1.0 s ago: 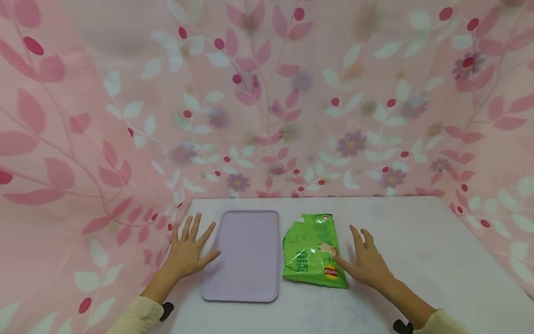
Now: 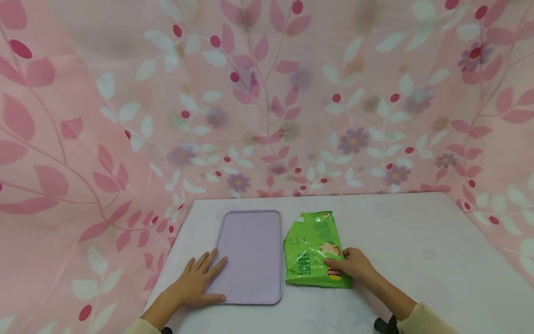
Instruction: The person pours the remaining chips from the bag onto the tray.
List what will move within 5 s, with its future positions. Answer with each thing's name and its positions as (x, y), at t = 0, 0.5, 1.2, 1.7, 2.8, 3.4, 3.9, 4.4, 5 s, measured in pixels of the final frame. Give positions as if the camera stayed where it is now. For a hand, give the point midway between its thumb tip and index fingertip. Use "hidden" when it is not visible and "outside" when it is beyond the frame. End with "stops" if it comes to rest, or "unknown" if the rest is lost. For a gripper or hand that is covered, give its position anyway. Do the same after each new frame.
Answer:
green chip bag: (315, 250) (315, 249) (314, 204) (290, 183) (265, 229) (264, 206) (262, 222) (266, 205) (268, 220)
right hand: (333, 263) (331, 263) (333, 222) (311, 201) (282, 233) (282, 218) (278, 230) (284, 223) (285, 228)

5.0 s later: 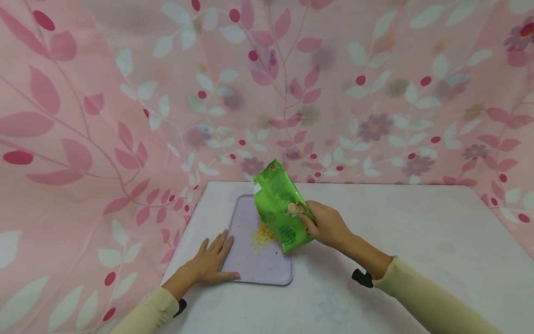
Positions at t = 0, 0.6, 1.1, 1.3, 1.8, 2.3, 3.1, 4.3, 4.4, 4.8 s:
green chip bag: (282, 206) (281, 205) (293, 182) (285, 208) (291, 194) (286, 210) (286, 211) (288, 207) (287, 199) (280, 216)
right hand: (299, 215) (298, 217) (308, 204) (302, 217) (307, 210) (302, 222) (302, 225) (304, 223) (302, 220) (297, 229)

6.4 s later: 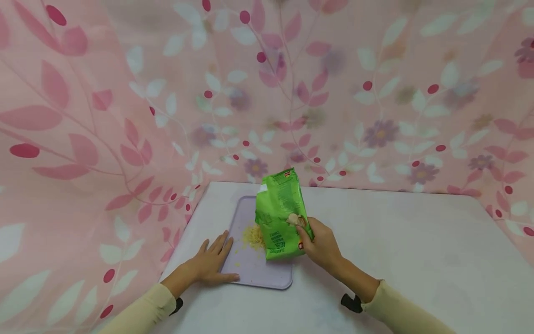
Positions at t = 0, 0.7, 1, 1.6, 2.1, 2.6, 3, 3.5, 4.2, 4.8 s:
green chip bag: (281, 215) (282, 213) (282, 211) (279, 219) (280, 216) (276, 220) (279, 216) (279, 213) (282, 214) (287, 201)

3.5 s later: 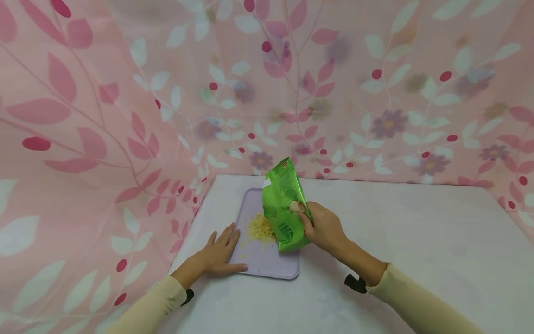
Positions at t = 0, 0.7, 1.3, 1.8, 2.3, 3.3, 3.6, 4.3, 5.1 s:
green chip bag: (286, 206) (289, 207) (294, 193) (291, 211) (294, 183) (289, 211) stops
right hand: (300, 215) (305, 214) (311, 211) (306, 222) (309, 205) (303, 215) stops

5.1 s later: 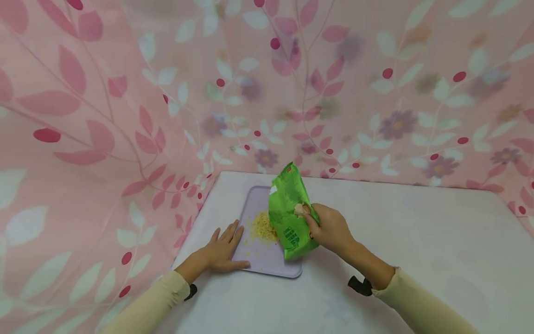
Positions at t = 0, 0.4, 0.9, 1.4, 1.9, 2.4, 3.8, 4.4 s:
green chip bag: (292, 212) (294, 214) (290, 208) (289, 197) (292, 210) (289, 216) (289, 214) (289, 193)

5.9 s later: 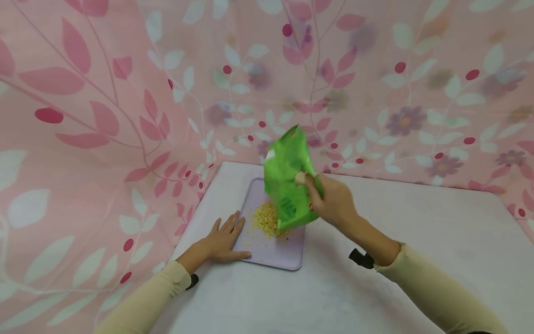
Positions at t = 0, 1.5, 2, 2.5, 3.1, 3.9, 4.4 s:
green chip bag: hidden hidden (293, 211) (292, 211) (299, 178) (303, 209) (314, 209)

